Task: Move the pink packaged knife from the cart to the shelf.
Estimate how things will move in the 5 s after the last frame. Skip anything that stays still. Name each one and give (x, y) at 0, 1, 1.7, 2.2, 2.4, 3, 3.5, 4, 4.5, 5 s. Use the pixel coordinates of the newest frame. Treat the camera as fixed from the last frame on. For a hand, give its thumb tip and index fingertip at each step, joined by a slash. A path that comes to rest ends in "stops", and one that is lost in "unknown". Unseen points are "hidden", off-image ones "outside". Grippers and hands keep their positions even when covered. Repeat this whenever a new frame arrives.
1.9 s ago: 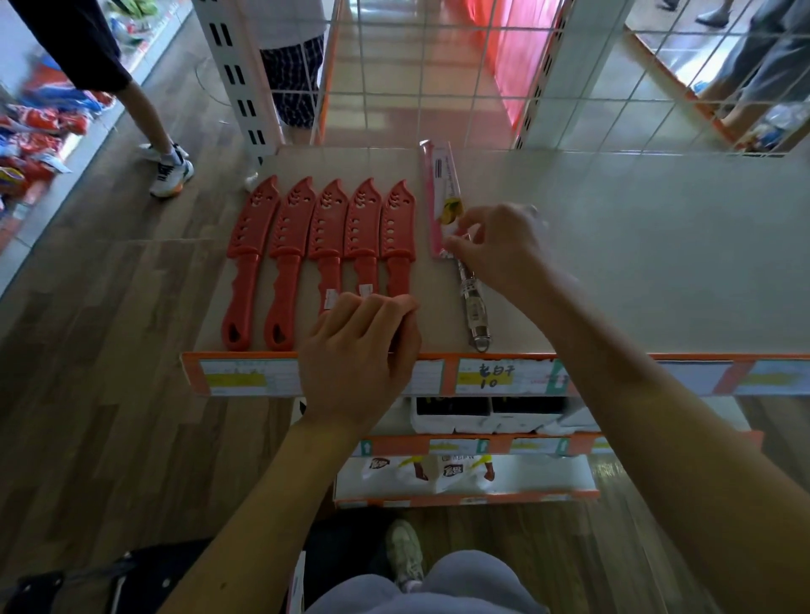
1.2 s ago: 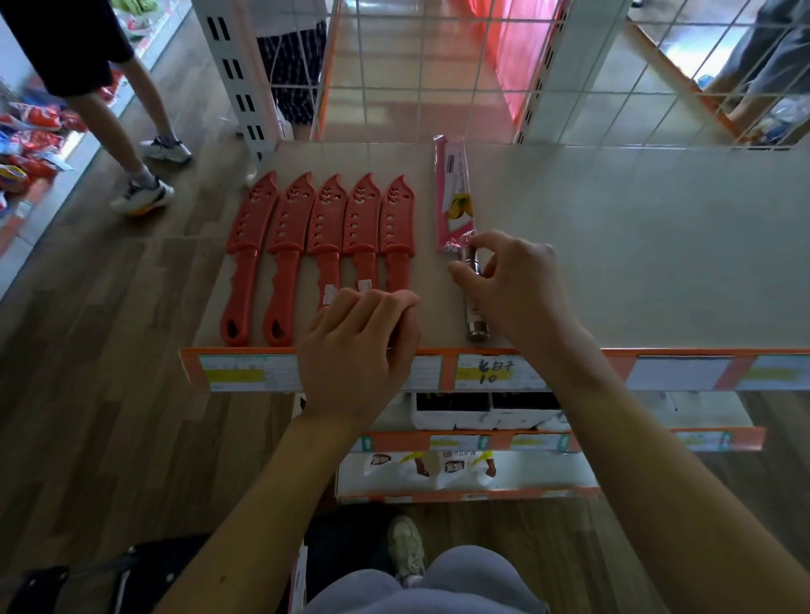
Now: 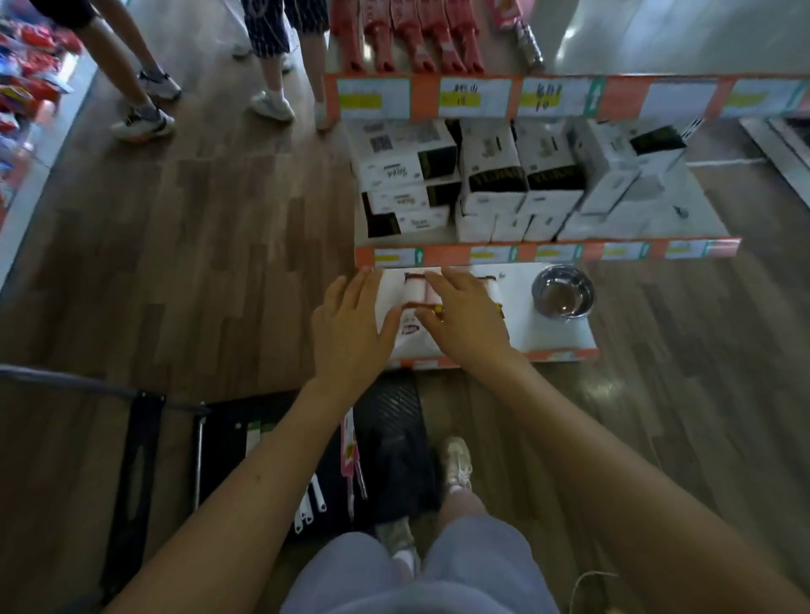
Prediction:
pink packaged knife: (356, 456) (356, 456) (356, 456) (356, 456) (353, 456) (366, 445) (380, 423) (424, 392) (515, 316) (562, 210)
pink packaged knife: (347, 461) (347, 461) (347, 461) (347, 461) (346, 462) (326, 448) (340, 419) (353, 402) (408, 322) (414, 225)
left hand: (399, 305)/(371, 273) (330, 461)/(309, 441) (351, 494)/(332, 477) (355, 499)/(339, 486) (352, 497)/(343, 487) (346, 474)/(336, 470) (365, 463)/(356, 455) (390, 477)/(380, 464) (461, 450)/(443, 420) (467, 374)/(442, 330)
right hand: (418, 305)/(428, 266) (373, 457)/(382, 428) (363, 490)/(372, 471) (358, 494)/(363, 480) (358, 489)/(363, 474) (367, 484)/(372, 478) (383, 481)/(389, 472) (421, 484)/(428, 475) (484, 462)/(502, 444) (506, 385)/(536, 370)

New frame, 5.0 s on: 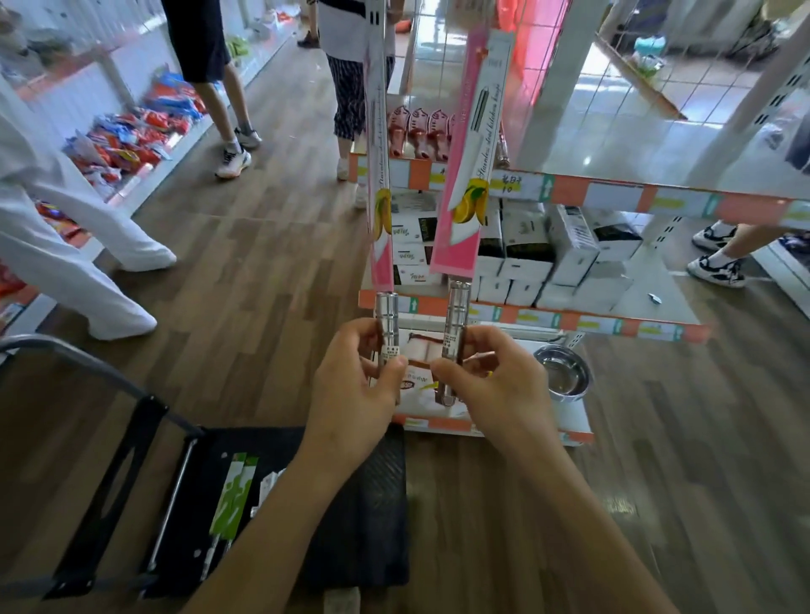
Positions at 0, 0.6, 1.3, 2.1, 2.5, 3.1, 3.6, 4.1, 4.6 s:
pink packaged knife: (462, 230) (451, 151) (520, 108) (533, 120) (529, 121) stops
pink packaged knife: (382, 244) (399, 165) (471, 121) (491, 117) (486, 115) (486, 115) (503, 114) (535, 104) (548, 100)
left hand: (400, 348)/(387, 313) (395, 237)/(390, 213) (486, 160)/(466, 140) (511, 143)/(494, 129) (509, 138)/(491, 126) (509, 138)/(492, 126) (524, 136)/(511, 127) (544, 132)/(553, 122) (567, 135)/(562, 114)
right hand: (426, 357)/(445, 342) (409, 249)/(425, 233) (499, 172)/(512, 163) (526, 155)/(535, 155) (523, 154)/(530, 156) (516, 157)/(522, 168) (531, 133)/(532, 151) (559, 99)/(550, 109) (547, 99)/(545, 114)

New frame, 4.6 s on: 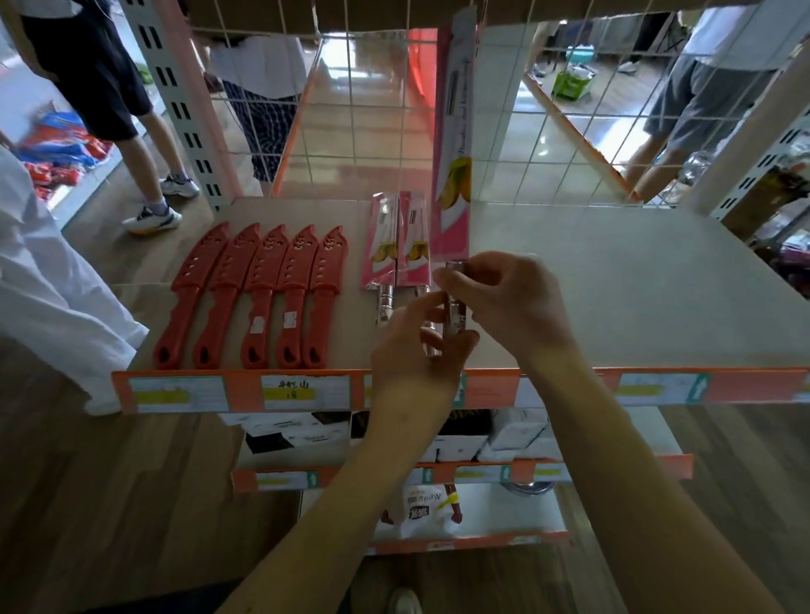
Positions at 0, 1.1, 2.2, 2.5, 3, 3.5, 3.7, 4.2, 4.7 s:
pink packaged knife: (452, 224) (459, 272) (454, 277) (452, 279) stops
left hand: (475, 321)/(463, 282) (417, 323)/(406, 317) (417, 322)/(403, 310) (418, 323)/(406, 309) (420, 322)/(411, 303) (422, 323)/(416, 300) (428, 327)/(429, 306) (428, 328)/(429, 313) (403, 326)/(401, 282)
right hand: (436, 262)/(440, 275) (459, 290)/(460, 301) (447, 285)/(451, 304) (448, 283)/(453, 302) (449, 284)/(450, 294) (437, 297)/(445, 280) (443, 301)/(451, 279) (444, 303)/(449, 283) (441, 299)/(451, 268)

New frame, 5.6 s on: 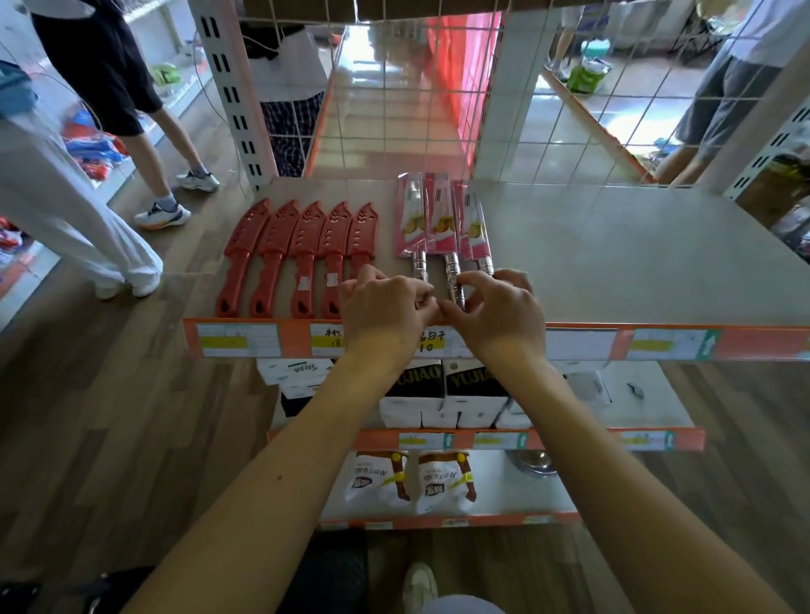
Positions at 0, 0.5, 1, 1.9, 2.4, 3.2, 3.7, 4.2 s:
left hand: (437, 290)/(430, 272) (431, 289)/(422, 272) (443, 291)/(427, 282) (425, 269)/(409, 255) (428, 268)/(411, 255) (463, 277)/(456, 258) (405, 253)/(405, 224) (325, 393)/(325, 340)
right hand: (439, 292)/(459, 280) (438, 285)/(453, 266) (435, 297)/(453, 276) (443, 274)/(452, 277) (444, 275)/(453, 273) (482, 271)/(486, 249) (490, 255)/(486, 248) (372, 407)/(385, 366)

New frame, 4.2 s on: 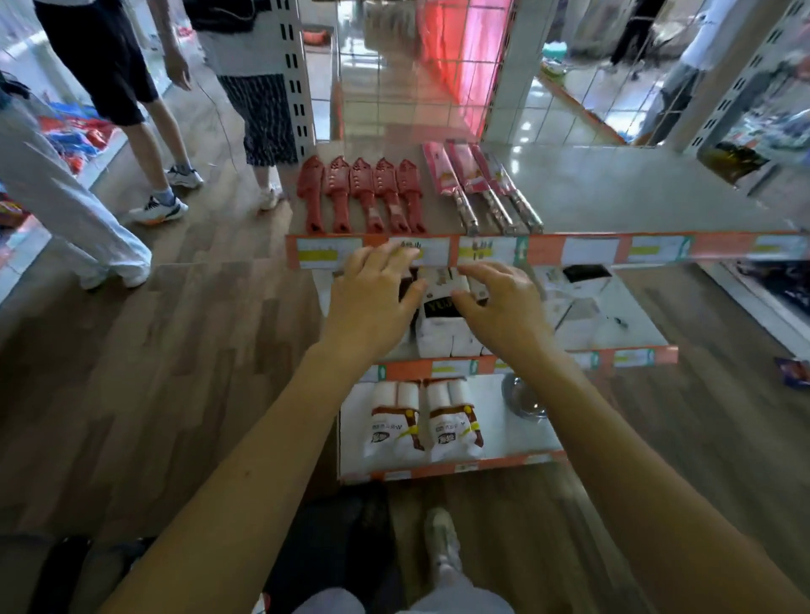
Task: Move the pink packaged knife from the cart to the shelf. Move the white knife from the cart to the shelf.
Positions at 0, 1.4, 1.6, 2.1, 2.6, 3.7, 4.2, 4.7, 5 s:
white sheathed knife: hidden outside outside outside outside (270, 599) (278, 533) (288, 532) (325, 550)
white sheathed knife: hidden outside outside outside outside (242, 594) (239, 528) (222, 532) (226, 545)
left hand: (422, 274)/(412, 240) outside outside outside outside outside (251, 576)/(243, 575) outside/(232, 606) outside
right hand: (456, 285)/(458, 261) outside outside outside outside outside (268, 585)/(280, 571) outside/(288, 601) outside

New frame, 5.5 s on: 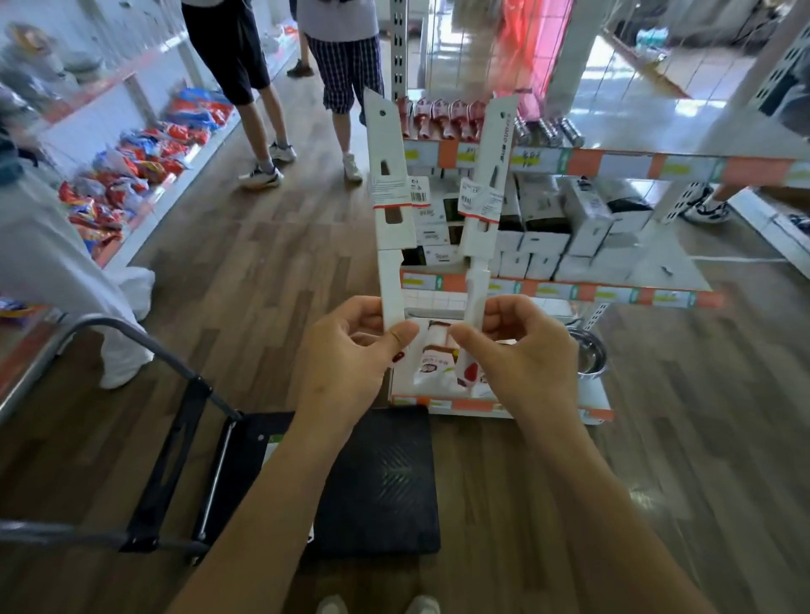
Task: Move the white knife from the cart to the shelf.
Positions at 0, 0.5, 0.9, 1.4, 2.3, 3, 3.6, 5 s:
white sheathed knife: (480, 243) (513, 155) (532, 115) (605, 91) (618, 90) (610, 108) (616, 104) (616, 104)
white sheathed knife: (394, 233) (436, 157) (477, 111) (553, 99) (592, 82) (593, 84) (615, 75) (635, 106)
left hand: (418, 315)/(402, 304) (452, 233)/(441, 215) (479, 179)/(474, 161) (561, 150)/(558, 138) (609, 118)/(603, 113) (610, 119)/(606, 114) (633, 104)/(625, 106) (632, 138)/(610, 152)
right hand: (450, 320)/(470, 307) (479, 232)/(504, 223) (502, 179)/(524, 170) (578, 148)/(600, 136) (611, 124)/(617, 126) (608, 136)/(612, 145) (615, 107)/(618, 114) (646, 89)/(646, 88)

